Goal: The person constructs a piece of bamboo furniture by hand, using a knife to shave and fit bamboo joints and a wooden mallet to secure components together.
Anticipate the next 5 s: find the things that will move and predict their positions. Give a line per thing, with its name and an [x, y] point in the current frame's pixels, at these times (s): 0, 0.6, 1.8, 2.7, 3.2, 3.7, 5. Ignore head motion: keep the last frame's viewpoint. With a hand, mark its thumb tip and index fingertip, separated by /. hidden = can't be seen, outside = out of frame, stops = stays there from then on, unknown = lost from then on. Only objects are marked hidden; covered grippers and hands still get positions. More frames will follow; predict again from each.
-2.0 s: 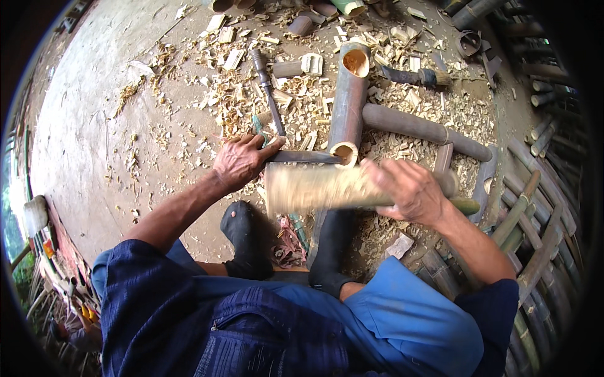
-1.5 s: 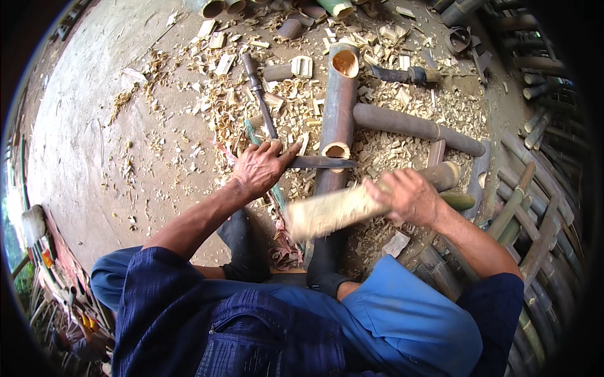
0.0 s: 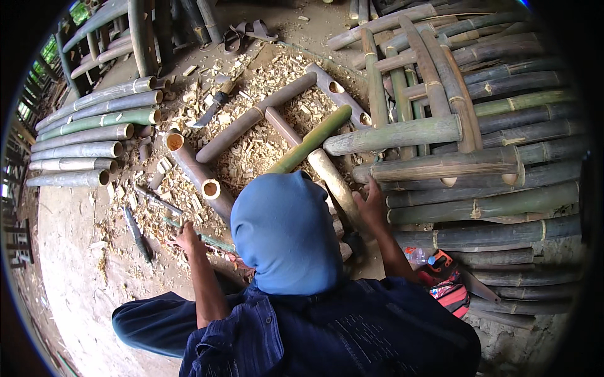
pale wooden club mallet: [338, 187] [315, 167] stops
curved carving knife with wrapped handle: [215, 104] [215, 104] [225, 92] [258, 185] [204, 160] [243, 177] [206, 221]
left hand: [190, 222]/[189, 220] [197, 202]/[200, 200] [170, 169]/[162, 170] [263, 201]/[264, 161] [215, 165]/[179, 160] [250, 179]/[229, 149] [193, 241]/[188, 237]
right hand: [351, 196]/[364, 178] [293, 200]/[285, 201] [227, 101]/[226, 94] [257, 192]/[261, 185] [220, 168]/[215, 164] [253, 182]/[249, 175] [215, 207]/[208, 218]

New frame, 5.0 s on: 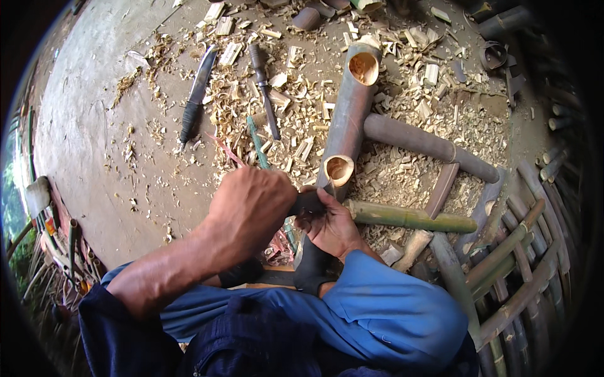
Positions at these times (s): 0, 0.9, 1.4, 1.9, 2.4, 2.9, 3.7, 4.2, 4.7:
curved carving knife with wrapped handle: [302, 202] [313, 227] [295, 212] [307, 227] [294, 201] [306, 188] [292, 196] [304, 222] [320, 172]
left hand: [266, 208]/[263, 194] [302, 252]/[293, 229] [273, 230]/[271, 212] [311, 251]/[297, 236] [282, 218]/[271, 206] [280, 198]/[278, 190] [266, 211]/[258, 199] [307, 245]/[294, 230] [295, 174]/[288, 177]
right hand: [324, 189]/[304, 191] [335, 195]/[324, 202] [329, 194]/[313, 197] [321, 193]/[315, 202] [326, 176]/[311, 181] [331, 174]/[320, 175] [323, 187]/[306, 189] [321, 190]/[313, 199] [332, 166]/[321, 164]

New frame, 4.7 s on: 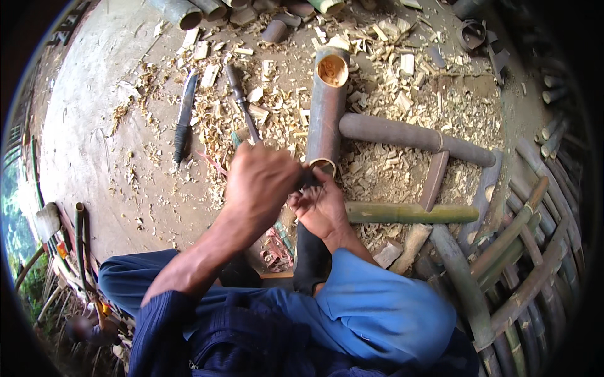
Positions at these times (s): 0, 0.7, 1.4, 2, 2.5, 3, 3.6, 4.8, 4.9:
curved carving knife with wrapped handle: [302, 177] [300, 195] [364, 151] [376, 161] [377, 185] [351, 217] [368, 221] [283, 208] [287, 192]
left hand: [277, 182]/[271, 185] [284, 217]/[283, 211] [355, 166]/[355, 115] [376, 177]/[395, 129] [380, 194]/[380, 131] [351, 230]/[383, 200] [363, 227]/[384, 187] [259, 216]/[255, 202] [255, 189]/[253, 183]
right hand: [315, 171]/[304, 170] [316, 189]/[300, 194] [351, 150]/[354, 142] [371, 165]/[377, 146] [376, 185]/[370, 167] [352, 229]/[351, 201] [352, 220]/[351, 199] [309, 195]/[291, 197] [309, 188]/[287, 186]

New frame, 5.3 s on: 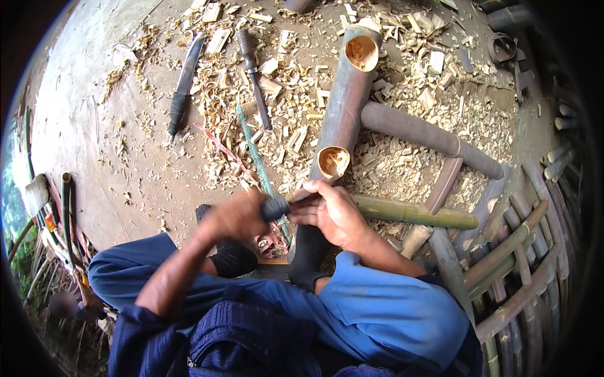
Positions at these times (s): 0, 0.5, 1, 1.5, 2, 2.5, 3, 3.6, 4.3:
curved carving knife with wrapped handle: [279, 205] [293, 195] [322, 225] [272, 174] [275, 175] [310, 185] [383, 198] [383, 184] [369, 128]
left hand: [267, 229]/[267, 215] [251, 201]/[253, 192] [317, 250]/[302, 226] [252, 185]/[250, 171] [256, 184]/[249, 181] [296, 207]/[289, 200] [381, 205]/[420, 186] [381, 195]/[414, 156] [365, 151]/[351, 89]
right hand: [312, 182]/[298, 192] [312, 184]/[290, 187] [332, 191]/[323, 203] [308, 165]/[294, 164] [304, 160]/[293, 160] [330, 181]/[316, 183] [377, 177]/[385, 174] [380, 164]/[383, 158] [351, 126]/[358, 120]

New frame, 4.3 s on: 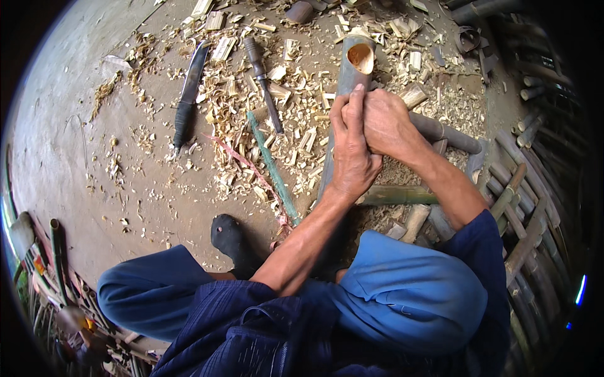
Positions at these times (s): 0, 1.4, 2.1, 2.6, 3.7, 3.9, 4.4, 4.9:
curved carving knife with wrapped handle: [376, 123] [370, 198] [315, 216] [319, 211] [303, 198] [317, 177] [331, 176] [389, 187]
left hand: [376, 142]/[367, 89] [369, 214]/[384, 192] [296, 237]/[286, 211] [310, 236]/[295, 220] [302, 219]/[286, 206] [300, 202]/[286, 186] [310, 188]/[304, 181] [391, 203]/[421, 182]
right hand: [356, 123]/[362, 117] [357, 211]/[354, 180] [339, 187]/[322, 197] [341, 180]/[327, 190] [321, 167]/[310, 174] [340, 158]/[324, 161] [347, 161]/[329, 162] [369, 181]/[371, 168]

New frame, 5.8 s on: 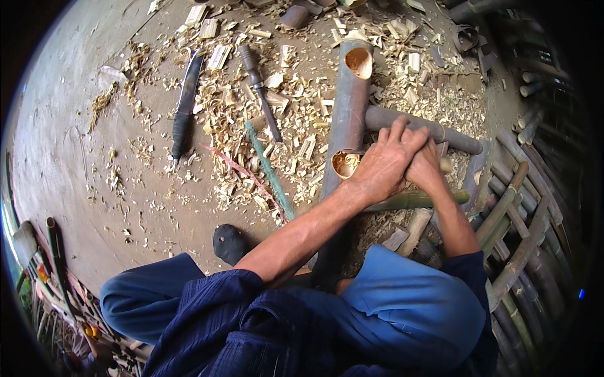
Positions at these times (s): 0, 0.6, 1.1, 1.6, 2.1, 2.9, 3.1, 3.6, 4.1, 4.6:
curved carving knife with wrapped handle: [394, 158] [388, 149] [397, 161] [384, 143] [365, 208] [324, 232] [318, 196] [324, 223] [302, 202] [317, 165]
left hand: [397, 168]/[423, 130] [388, 168]/[409, 122] [394, 171]/[423, 131] [391, 163]/[374, 114] [373, 223]/[395, 192] [313, 257]/[304, 222] [290, 201]/[287, 194] [324, 246]/[308, 233] [298, 224]/[289, 212] [296, 168]/[294, 166]
right hand: [385, 152]/[392, 138] [380, 146]/[385, 140] [387, 153]/[394, 143] [368, 147]/[369, 142] [351, 211]/[349, 190] [352, 201]/[338, 206] [335, 185]/[316, 188] [336, 190]/[331, 205] [323, 177]/[312, 186] [332, 155]/[317, 157]

